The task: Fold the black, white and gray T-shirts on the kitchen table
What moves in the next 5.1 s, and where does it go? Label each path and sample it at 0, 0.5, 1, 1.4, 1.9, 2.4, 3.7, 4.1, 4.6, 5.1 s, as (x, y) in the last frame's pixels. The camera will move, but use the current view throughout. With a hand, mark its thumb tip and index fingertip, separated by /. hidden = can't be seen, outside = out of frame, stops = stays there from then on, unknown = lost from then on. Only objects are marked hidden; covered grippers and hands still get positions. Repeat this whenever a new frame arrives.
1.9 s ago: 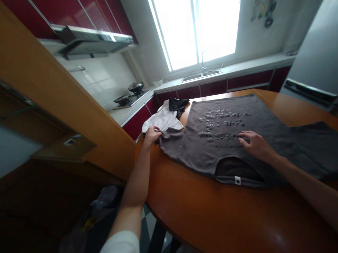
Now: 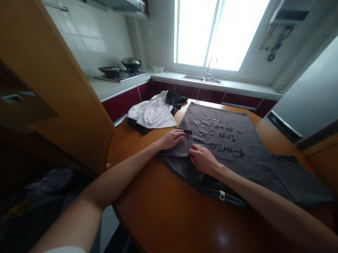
left hand: (184, 137)/(186, 134) (182, 136)/(186, 134) (179, 132)/(184, 132) (178, 131)/(182, 131) (186, 142)/(189, 135) (185, 140)/(188, 135) (186, 139)/(186, 140) (188, 150)/(188, 149) (189, 154)/(187, 154) (190, 145)/(191, 144)
right hand: (191, 155)/(190, 157) (202, 147)/(197, 148) (194, 135)/(194, 135) (195, 129)/(194, 127) (197, 133)/(196, 131) (197, 159)/(195, 161) (153, 186)/(161, 174) (155, 182)/(161, 176) (152, 196)/(156, 193) (186, 154)/(188, 155)

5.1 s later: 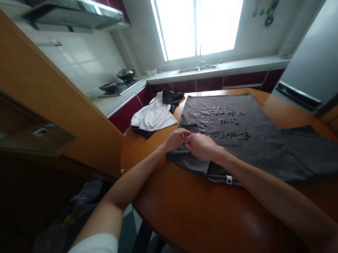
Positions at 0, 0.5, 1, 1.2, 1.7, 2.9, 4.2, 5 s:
left hand: (190, 138)/(192, 137) (192, 144)/(196, 136) (193, 143)/(196, 136) (190, 139)/(194, 133) (194, 149)/(199, 138) (177, 124)/(177, 121) (193, 134)/(194, 126) (193, 134)/(194, 126)
right hand: (187, 148)/(190, 149) (197, 138)/(198, 136) (199, 137)/(196, 133) (200, 138)/(199, 134) (198, 131)/(196, 127) (193, 136)/(192, 130) (194, 135)/(194, 128) (193, 134)/(194, 125)

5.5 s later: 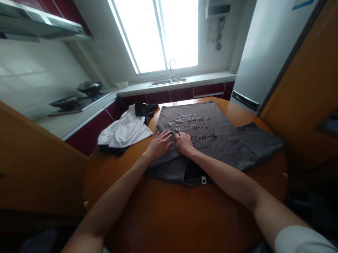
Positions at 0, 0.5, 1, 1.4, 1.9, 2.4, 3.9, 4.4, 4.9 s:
left hand: (172, 144)/(173, 136) (174, 146)/(173, 138) (175, 145)/(173, 137) (174, 144)/(173, 135) (173, 142)/(172, 134) (172, 142)/(172, 135) (189, 139)/(191, 135) (215, 143)/(218, 144) (212, 132)/(214, 133)
right hand: (178, 139)/(176, 135) (178, 140)/(176, 139) (178, 140)/(176, 138) (178, 129)/(177, 124) (277, 133)/(272, 136) (292, 131)/(275, 135) (234, 121)/(231, 123) (235, 118)/(229, 121) (231, 121)/(227, 123)

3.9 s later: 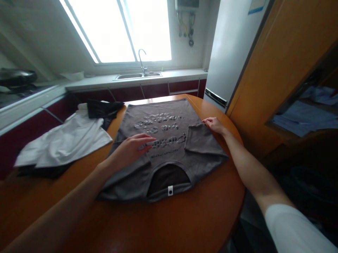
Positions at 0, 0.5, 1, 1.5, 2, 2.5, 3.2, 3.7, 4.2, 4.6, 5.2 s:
left hand: (154, 148)/(158, 142) (185, 147)/(188, 147) (182, 135)/(185, 135) (185, 125)/(184, 126) (161, 123)/(162, 122) (134, 159)/(139, 157) (135, 162)/(139, 161) (131, 161)/(136, 160) (132, 162)/(137, 162) (134, 163)/(138, 162) (135, 162)/(138, 162)
right hand: (204, 121)/(202, 123) (205, 118)/(200, 121) (202, 121)/(199, 123) (200, 124)/(198, 123) (197, 126)/(196, 121) (184, 143)/(182, 137) (181, 145)/(186, 146) (187, 129)/(186, 129) (187, 125)/(188, 122) (177, 136)/(184, 128) (189, 128)/(198, 121)

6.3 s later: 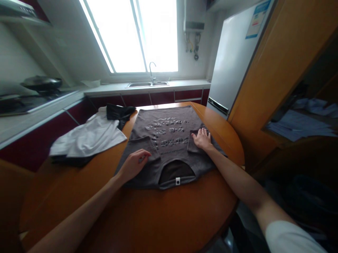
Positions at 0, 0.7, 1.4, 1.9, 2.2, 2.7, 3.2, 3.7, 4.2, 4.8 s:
left hand: (149, 156)/(151, 157) (150, 157)/(152, 158) (156, 162)/(160, 159) (155, 162)/(159, 159) (156, 162)/(159, 159) (155, 162)/(159, 159) (154, 162)/(159, 160) (155, 165)/(160, 162) (161, 190)/(166, 178) (158, 198)/(167, 178)
right hand: (193, 134)/(201, 130) (193, 133)/(200, 128) (183, 140)/(187, 134) (192, 130)/(194, 125) (207, 139)/(204, 133) (202, 143)/(204, 135) (185, 137)/(185, 130) (182, 143)/(181, 137) stops

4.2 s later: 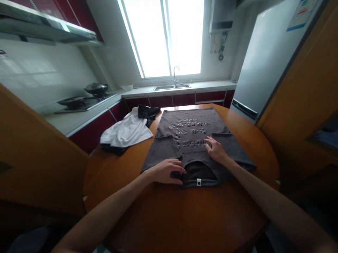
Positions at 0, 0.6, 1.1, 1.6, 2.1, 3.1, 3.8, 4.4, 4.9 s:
gray T-shirt with lettering: (192, 141) (192, 141) (192, 141) (192, 141) (192, 141) (192, 141) (195, 143) (194, 142) (197, 154)
left hand: (183, 186)/(187, 176) (180, 192)/(189, 176) (180, 190)/(188, 177) (179, 189)/(187, 177) (179, 186)/(186, 177) (154, 178)/(166, 171) (148, 172)/(154, 169) (146, 174)/(153, 174) (137, 197)/(144, 201)
right hand: (206, 144)/(204, 140) (206, 144)/(203, 140) (196, 154)/(191, 148) (193, 159)/(187, 152) (196, 155)/(190, 151) (234, 172)/(228, 166) (246, 168)/(236, 165) (249, 167)/(240, 165) (266, 179)/(257, 178)

